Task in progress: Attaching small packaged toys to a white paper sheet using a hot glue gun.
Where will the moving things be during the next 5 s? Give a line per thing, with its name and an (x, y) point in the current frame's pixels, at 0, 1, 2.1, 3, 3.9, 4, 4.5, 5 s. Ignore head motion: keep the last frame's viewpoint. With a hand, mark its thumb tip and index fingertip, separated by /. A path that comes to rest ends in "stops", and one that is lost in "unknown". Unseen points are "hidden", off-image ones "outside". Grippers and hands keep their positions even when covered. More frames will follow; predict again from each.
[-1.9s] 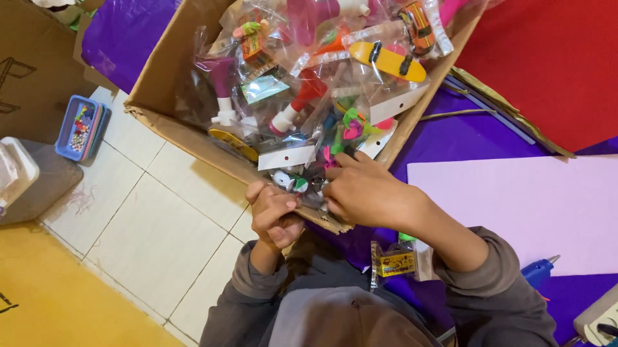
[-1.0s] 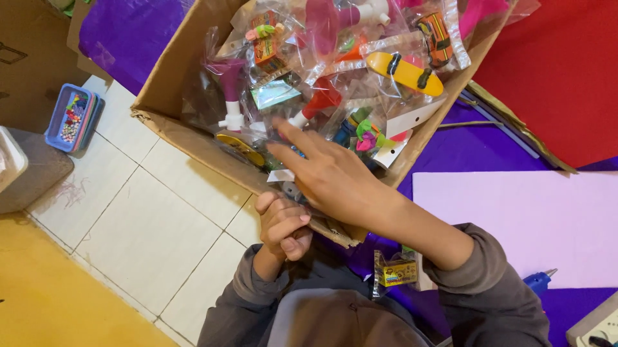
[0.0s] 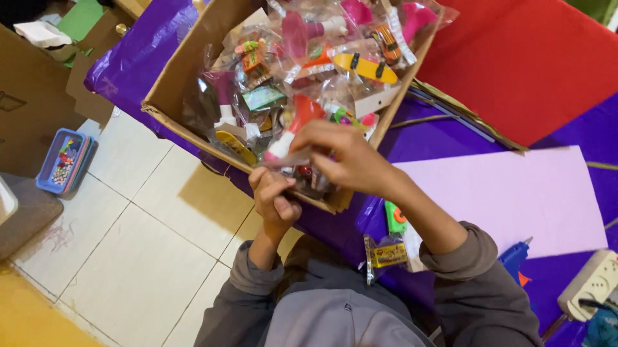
red toy horn in clear bag: (293, 130) (425, 245) (386, 217) (391, 194) (376, 190) (380, 191) (379, 192) (391, 195)
blue hot glue gun: (513, 260) (513, 260) (513, 260) (508, 269) (554, 280) (558, 280) (559, 284) (545, 280)
left hand: (279, 200)/(290, 183) (439, 247)/(440, 217) (409, 197)/(402, 193) (410, 171)/(401, 172) (386, 167)/(371, 158) (391, 168)/(374, 159) (388, 168)/(372, 163) (406, 172)/(392, 168)
right hand: (313, 154)/(294, 152) (476, 248)/(476, 233) (463, 238)/(455, 227) (519, 312)/(543, 282) (555, 306)/(566, 281) (557, 308)/(570, 282) (554, 302)/(566, 284) (541, 305)/(560, 280)

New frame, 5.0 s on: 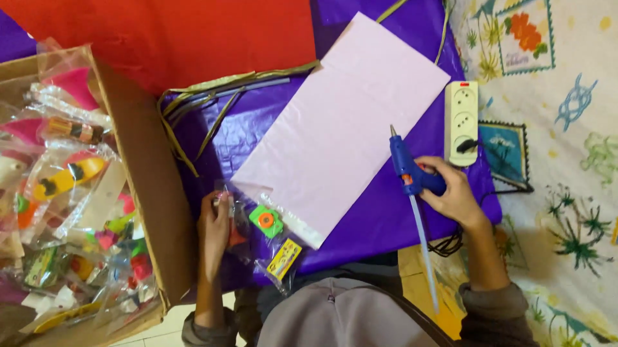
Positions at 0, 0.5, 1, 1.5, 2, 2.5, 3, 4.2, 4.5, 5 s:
red toy horn in clear bag: (234, 220) (237, 224) (250, 228) (255, 238) (264, 230) (255, 225) (253, 233) (249, 231) stops
blue hot glue gun: (407, 167) (360, 203) (384, 185) (355, 204) (296, 215) (283, 186) (259, 199) (259, 191) stops
white paper sheet: (341, 129) (341, 129) (355, 133) (352, 140) (349, 132) stops
green toy camera in clear bag: (267, 221) (267, 221) (296, 234) (298, 236) (296, 222) stops
yellow toy box in clear bag: (283, 258) (283, 258) (320, 269) (323, 271) (320, 257) stops
left hand: (225, 193)/(221, 192) (237, 196)/(229, 185) (261, 203)/(255, 200) (254, 217)/(252, 196) (262, 215)/(254, 194) (253, 215)/(241, 179) (260, 201)/(256, 196) (248, 192)/(248, 196) stops
right hand: (418, 190)/(412, 160) (362, 209)/(359, 190) (382, 193)/(382, 174) (364, 212)/(359, 194) (315, 221)/(306, 209) (298, 197)/(299, 185) (275, 213)/(280, 199) (281, 201)/(287, 196) stops

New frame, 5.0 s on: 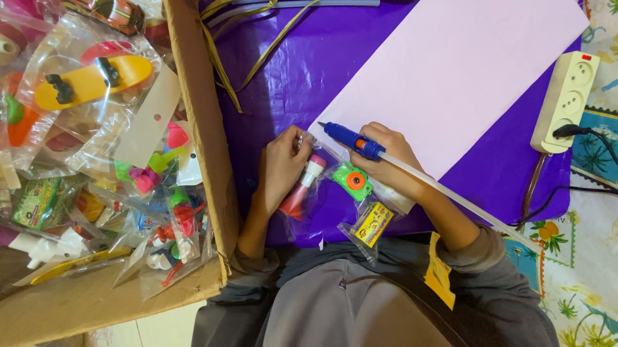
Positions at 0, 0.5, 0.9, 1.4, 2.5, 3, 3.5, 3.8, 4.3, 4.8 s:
red toy horn in clear bag: (303, 184) (303, 184) (304, 184) (304, 184) (303, 185) (312, 191) (312, 188) (316, 181) stops
blue hot glue gun: (353, 142) (354, 142) (356, 144) (358, 145) (367, 135) (372, 141) (370, 140) (366, 137) stops
left hand: (309, 140)/(305, 145) (309, 140)/(305, 145) (309, 140)/(305, 145) (309, 140)/(305, 145) (306, 141)/(306, 143) (315, 142)/(316, 143) (307, 147)/(304, 127) (309, 145)/(319, 128) stops
right hand: (346, 155)/(362, 149) (347, 155)/(365, 151) (350, 155)/(366, 154) (353, 157)/(370, 157) (364, 157)/(377, 147) (344, 169)/(356, 152) (349, 160)/(349, 150) (355, 159)/(356, 150) stops

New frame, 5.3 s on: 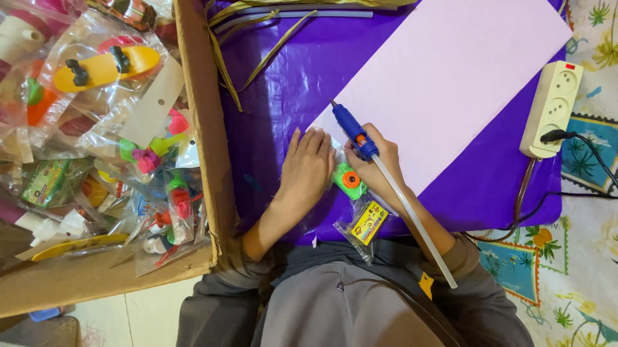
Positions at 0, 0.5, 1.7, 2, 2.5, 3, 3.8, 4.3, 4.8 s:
blue hot glue gun: (355, 132) (365, 119) (386, 163) (366, 158) (360, 155) (360, 155) (360, 152) (363, 144) (416, 156)
left hand: (333, 151)/(329, 136) (352, 170)/(330, 138) (325, 139)/(325, 138) (317, 134)/(320, 133) (312, 132)/(315, 129) (313, 130)/(314, 128) (314, 131)/(316, 131) (318, 135)/(321, 133) (337, 158)/(331, 142)
right hand: (345, 153)/(346, 144) (340, 141)/(343, 134) (381, 173)/(384, 174) (359, 173)/(369, 169) (352, 168)/(369, 165) (353, 166)/(371, 165) (358, 165)/(376, 169) (358, 162)/(363, 156) (408, 172)/(423, 172)

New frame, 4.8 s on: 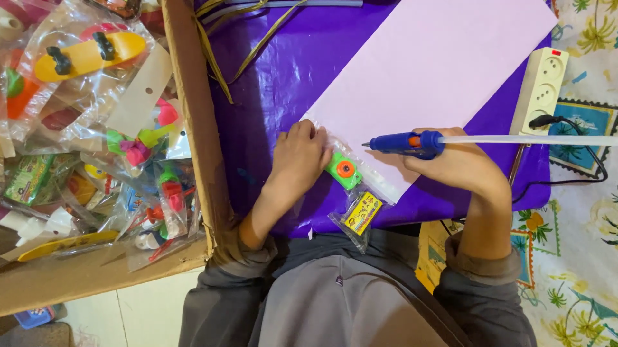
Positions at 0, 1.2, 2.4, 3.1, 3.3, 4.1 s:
blue hot glue gun: (408, 145) (393, 159) (362, 153) (363, 154) (363, 152) (353, 137)
left hand: (329, 150)/(322, 135) (320, 135)/(318, 135) stops
right hand: (400, 161)/(414, 161) (385, 170)/(397, 167) (359, 164)/(375, 161) (365, 165)/(377, 164) (366, 165)/(377, 162) (367, 153)/(369, 151)

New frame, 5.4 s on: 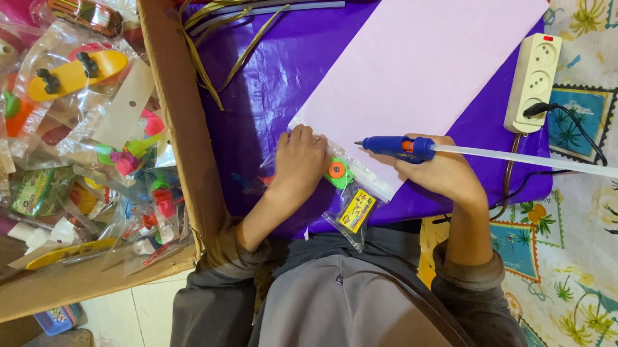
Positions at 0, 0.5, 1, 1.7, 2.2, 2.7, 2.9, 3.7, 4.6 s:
red toy horn in clear bag: (271, 173) (272, 173) (276, 172) (320, 140) (323, 138) (325, 138) (325, 137) (325, 137) (274, 177)
blue hot glue gun: (399, 147) (395, 147) (409, 146) (381, 163) (362, 159) (359, 157) (361, 157) (363, 159) (394, 157)
left hand: (322, 149)/(319, 142) (327, 154)/(320, 142) (331, 150)/(324, 140) (324, 137)/(319, 137) (325, 135)/(318, 139) (325, 133)/(319, 139) (325, 133)/(318, 139) (325, 133)/(320, 137) (328, 153)/(325, 149)
right hand: (394, 164)/(395, 163) (375, 157)/(377, 154) (377, 157)/(381, 156) (370, 172)/(381, 169) (354, 169)/(368, 168) (353, 168)/(369, 168) (353, 167)/(369, 168) (357, 171)/(376, 174) (385, 173)/(396, 174)

